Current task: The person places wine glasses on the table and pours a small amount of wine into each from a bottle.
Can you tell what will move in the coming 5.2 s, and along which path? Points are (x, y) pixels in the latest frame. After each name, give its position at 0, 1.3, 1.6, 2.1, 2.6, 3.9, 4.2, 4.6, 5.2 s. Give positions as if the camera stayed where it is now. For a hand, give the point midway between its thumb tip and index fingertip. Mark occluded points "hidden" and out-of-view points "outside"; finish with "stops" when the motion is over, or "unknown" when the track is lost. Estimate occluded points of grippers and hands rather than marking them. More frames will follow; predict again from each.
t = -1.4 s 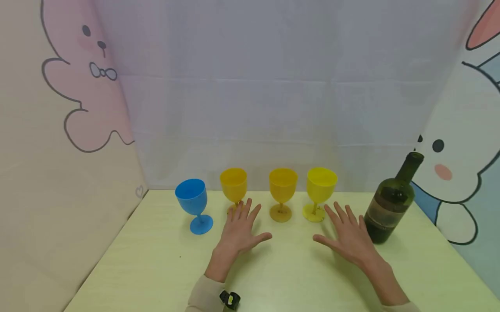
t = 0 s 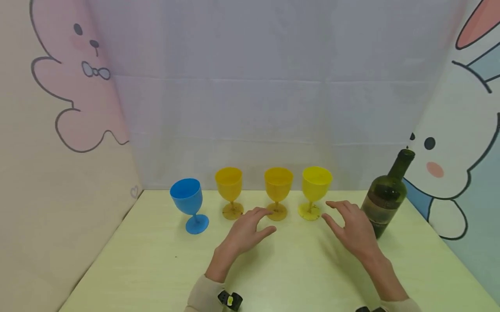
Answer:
left hand: (273, 221) (303, 203) (306, 198) (306, 192) (312, 187) (317, 181) stops
right hand: (325, 211) (347, 199) (351, 198) (359, 196) (367, 194) (389, 191) (390, 190) (396, 189) (399, 189)

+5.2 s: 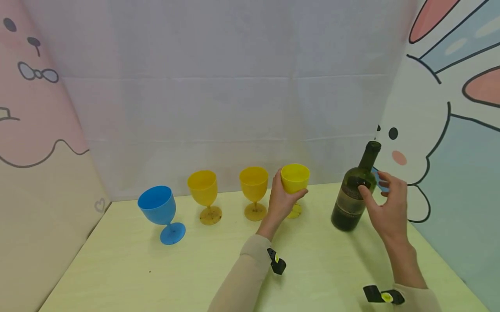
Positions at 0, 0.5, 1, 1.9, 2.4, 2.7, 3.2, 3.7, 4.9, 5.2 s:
right hand: (369, 180) (362, 184) (359, 190) (354, 194) (354, 193) (353, 193) (349, 192) stops

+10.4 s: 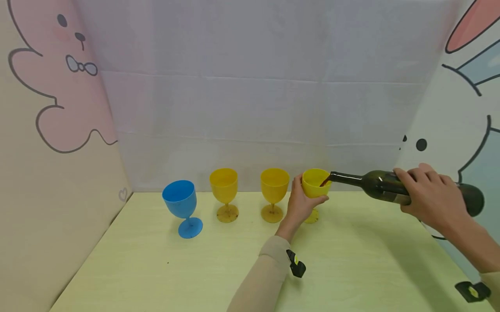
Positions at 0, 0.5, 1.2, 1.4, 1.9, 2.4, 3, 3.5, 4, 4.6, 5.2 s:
green wine bottle: (403, 190) (404, 190) (403, 189) (403, 189) (400, 189) (395, 192) (393, 201) (388, 204) (379, 206) (374, 208) (370, 211)
right hand: (400, 190) (400, 190) (398, 190) (398, 190) (393, 190) (389, 193) (388, 202) (383, 206) (377, 208) (372, 211) (365, 212)

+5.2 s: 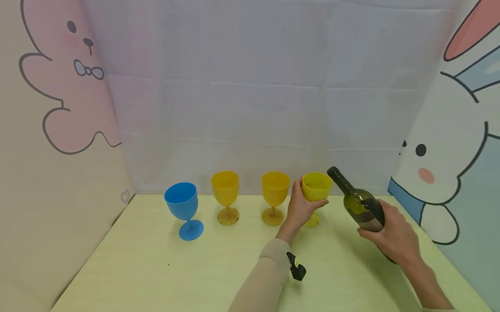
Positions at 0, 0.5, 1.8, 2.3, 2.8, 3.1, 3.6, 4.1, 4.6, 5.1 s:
green wine bottle: (370, 215) (359, 207) (366, 202) stops
left hand: (315, 188) (316, 188) (317, 176) (317, 174) (302, 171) (293, 171) (279, 175) (274, 179) (271, 181) (272, 184)
right hand: (365, 216) (354, 209) (361, 203) stops

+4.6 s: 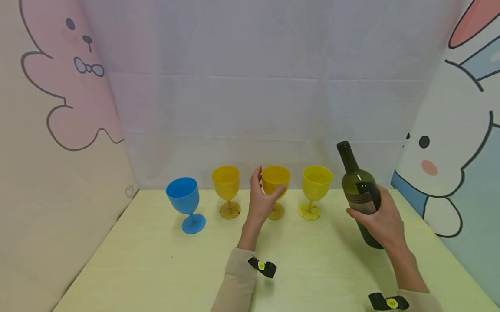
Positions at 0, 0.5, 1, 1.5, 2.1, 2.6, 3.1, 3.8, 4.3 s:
green wine bottle: (363, 198) (364, 198) (363, 198) (359, 198) (355, 200) (353, 198) (347, 195) (340, 200) (337, 201)
right hand: (359, 197) (359, 197) (358, 197) (355, 198) (351, 200) (349, 198) (345, 197) (337, 202) (335, 203)

